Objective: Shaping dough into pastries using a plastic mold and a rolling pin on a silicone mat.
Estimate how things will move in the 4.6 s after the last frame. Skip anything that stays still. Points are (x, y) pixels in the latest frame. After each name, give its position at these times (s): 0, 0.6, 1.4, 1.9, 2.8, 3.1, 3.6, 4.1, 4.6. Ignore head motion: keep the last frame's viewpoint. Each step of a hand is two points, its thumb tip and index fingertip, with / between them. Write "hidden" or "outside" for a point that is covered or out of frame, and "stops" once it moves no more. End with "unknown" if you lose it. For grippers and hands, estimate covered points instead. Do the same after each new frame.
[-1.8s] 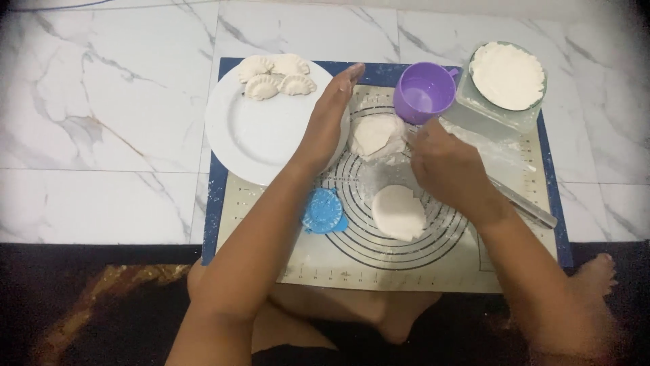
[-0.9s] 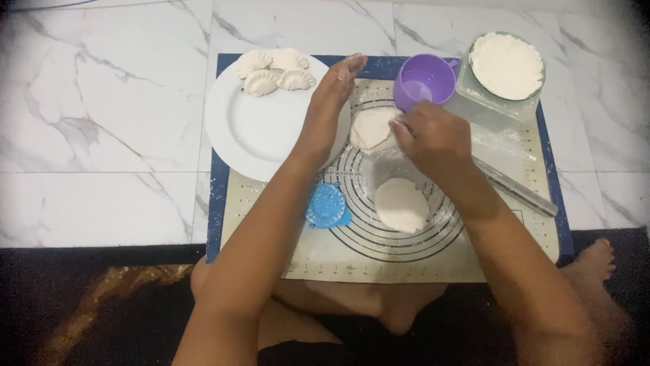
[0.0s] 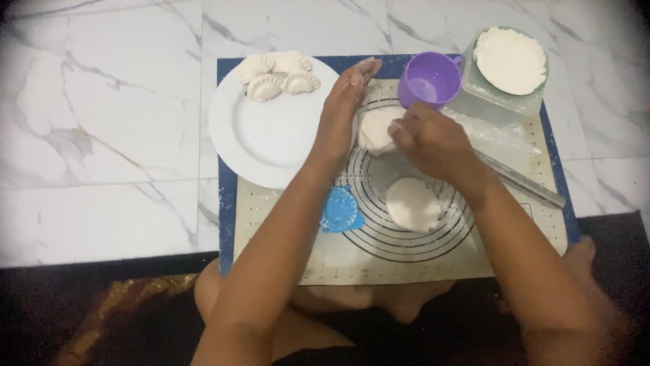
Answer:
blue plastic pastry mold: (339, 209) (339, 209) (339, 209) (339, 209) (339, 209) (335, 208) (335, 212) (378, 125) (413, 126)
dough piece for pastry: (413, 204) (404, 208) (409, 208) (421, 218) (415, 158) (411, 160) (421, 150) (438, 144) (439, 153)
left hand: (356, 78)/(375, 62) (361, 81)/(375, 65) (357, 78)/(372, 62) (355, 78)/(371, 62) (353, 205)/(323, 187) (339, 201)/(312, 193) (333, 207)/(311, 195) (382, 130)/(366, 127) (396, 137)/(397, 129)
right hand: (396, 131)/(397, 127) (395, 222)/(402, 183) (402, 217)/(396, 189) (430, 227)/(410, 212) (421, 152)/(415, 133) (419, 154)/(415, 138) (428, 148)/(427, 130) (442, 137)/(445, 117) (438, 147)/(446, 126)

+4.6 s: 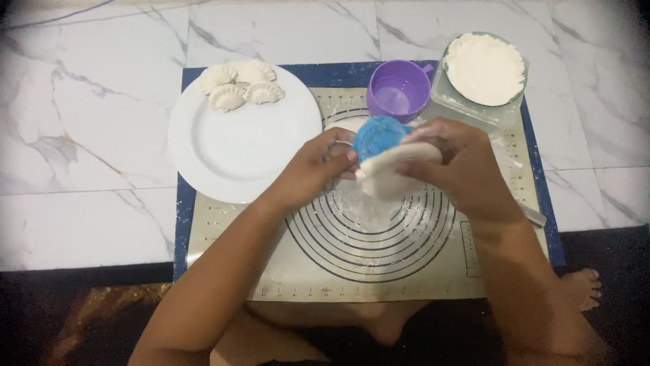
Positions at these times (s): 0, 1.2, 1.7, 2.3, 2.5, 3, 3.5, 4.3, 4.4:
blue plastic pastry mold: (380, 138) (384, 165) (361, 118) (365, 111) (366, 110) (380, 162) (346, 132) (348, 142) (346, 137)
dough piece for pastry: (396, 170) (387, 136) (384, 136) (380, 136) (381, 137) (381, 131) (373, 124) (365, 128) (361, 127)
left hand: (353, 152)/(358, 143) (349, 146)/(357, 137) (345, 142)/(352, 135) (344, 141)/(353, 137) (345, 143)/(352, 138) (345, 141)/(352, 137) (333, 133)/(346, 135) (341, 155)/(346, 131) (344, 152)/(346, 131)
right hand: (392, 165)/(403, 141) (389, 122)/(400, 102) (370, 143)/(379, 102) (381, 123)/(386, 106) (379, 121)/(387, 108) (381, 126)/(387, 100) (377, 127)/(376, 101) (361, 162)/(356, 120) (355, 164)/(360, 125)

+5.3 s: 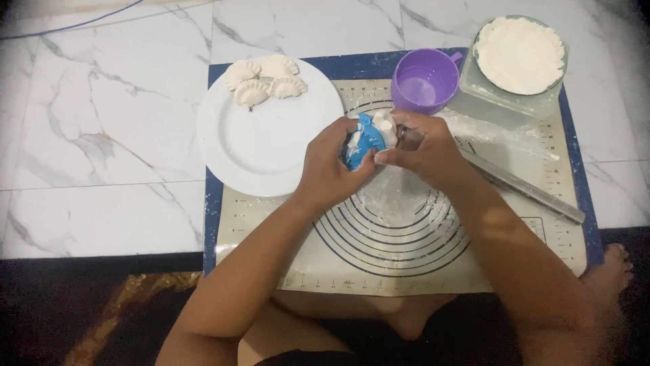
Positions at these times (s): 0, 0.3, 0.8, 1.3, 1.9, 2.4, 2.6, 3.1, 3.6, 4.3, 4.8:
blue plastic pastry mold: (364, 142) (365, 148) (335, 114) (338, 127) (361, 139) (363, 137) (363, 137) (362, 137) (369, 151) (360, 139) (354, 131)
dough piece for pastry: (373, 134) (360, 148) (337, 107) (340, 126) (363, 138) (366, 136) (366, 136) (365, 136) (374, 148) (368, 133) (361, 126)
clump of dough scraps: hidden (391, 129) (391, 128) (391, 152) (391, 164) stops
left hand: (374, 152)/(361, 126) (377, 156)/(367, 127) (344, 124)/(338, 106) (325, 131)/(332, 120) (356, 149)/(362, 133) (358, 148)/(362, 133) (360, 149)/(363, 132) (358, 149)/(363, 131) (366, 159)/(370, 142) (360, 149)/(362, 136) (357, 139)/(357, 128)
right hand: (375, 161)/(379, 128) (385, 143)/(376, 118) (406, 113)/(405, 96) (390, 148)/(390, 131) (389, 154)/(383, 124) (360, 169)/(373, 120) (361, 164)/(373, 120) (358, 163)/(372, 124) (363, 180)/(365, 127) (367, 162)/(371, 133) (360, 162)/(366, 129)

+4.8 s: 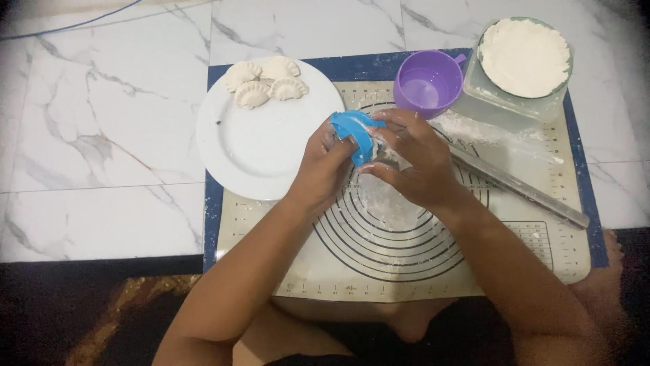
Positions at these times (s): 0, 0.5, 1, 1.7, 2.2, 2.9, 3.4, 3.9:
blue plastic pastry mold: (355, 132) (353, 130) (333, 121) (383, 120) (383, 119) (383, 116) (381, 106) (371, 99)
dough piece for pastry: (363, 127) (359, 124) (337, 116) (384, 118) (384, 122) (370, 119) (368, 112) (358, 108)
left hand: (359, 140)/(358, 129) (352, 135)/(351, 132) (326, 124)/(321, 124) (354, 126)/(353, 108) (379, 146)/(371, 140) (344, 123)/(360, 116) (345, 122)/(356, 114) (340, 119)/(351, 107)
right hand: (362, 163)/(367, 130) (358, 156)/(368, 136) (392, 154)/(391, 155) (383, 143)/(397, 113) (382, 136)/(397, 116) (416, 106)/(412, 93) (396, 121)/(391, 104) (399, 124)/(393, 121)

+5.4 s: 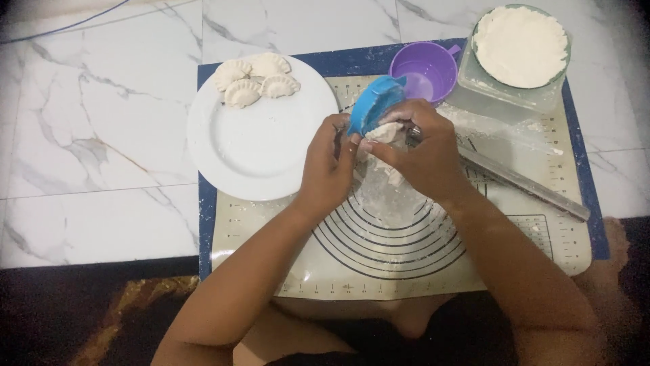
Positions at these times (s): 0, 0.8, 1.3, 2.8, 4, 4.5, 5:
blue plastic pastry mold: (376, 104) (238, 52) (135, 56) (295, 64) stops
dough piece for pastry: (384, 134) (385, 125) (342, 143) (234, 101) stops
clump of dough scraps: (388, 171) (388, 171) (388, 171) (375, 156) (358, 168) (359, 182) hidden
left hand: (353, 135)/(359, 126) (232, 88)/(237, 74) (145, 91)/(150, 76) (273, 93)/(279, 77) (268, 89)/(280, 77) stops
right hand: (367, 145)/(387, 122) (396, 129)/(383, 105) (347, 155)/(341, 121) (386, 168)/(377, 160) (353, 193)/(349, 166) (341, 211)/(341, 169) (338, 185)/(344, 175)

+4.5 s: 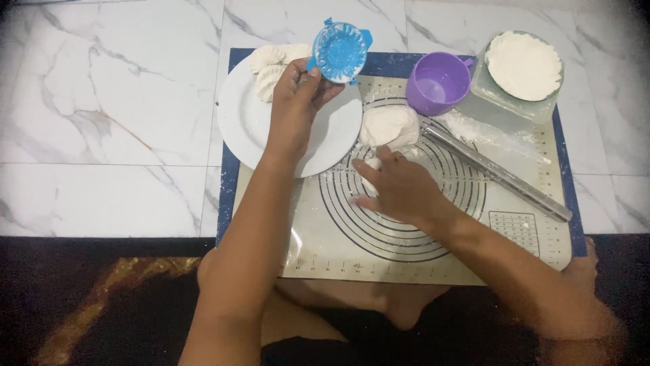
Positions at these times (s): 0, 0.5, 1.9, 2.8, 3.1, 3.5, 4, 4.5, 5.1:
blue plastic pastry mold: (340, 51) (340, 51) (324, 52) (365, 68) (359, 64) (359, 64) (356, 61) stops
clump of dough scraps: (372, 175) hidden (398, 151) (396, 136) (409, 144) (411, 148) (413, 140) (413, 158) (417, 147)
left hand: (315, 71)/(324, 65) (315, 71)/(324, 63) (300, 72)/(309, 63) (339, 79)/(340, 77) (333, 77)/(334, 74) (333, 77)/(336, 73) (331, 74)/(333, 71) (330, 75)/(333, 74) (326, 76)/(329, 74)
right hand: (355, 200)/(358, 160) (354, 175)/(362, 166) (408, 115)/(384, 131) (411, 115)/(390, 110) (400, 158)/(412, 125) (407, 109)/(411, 141) (417, 123)/(407, 115) (413, 115)/(417, 144) (422, 109)/(411, 131)

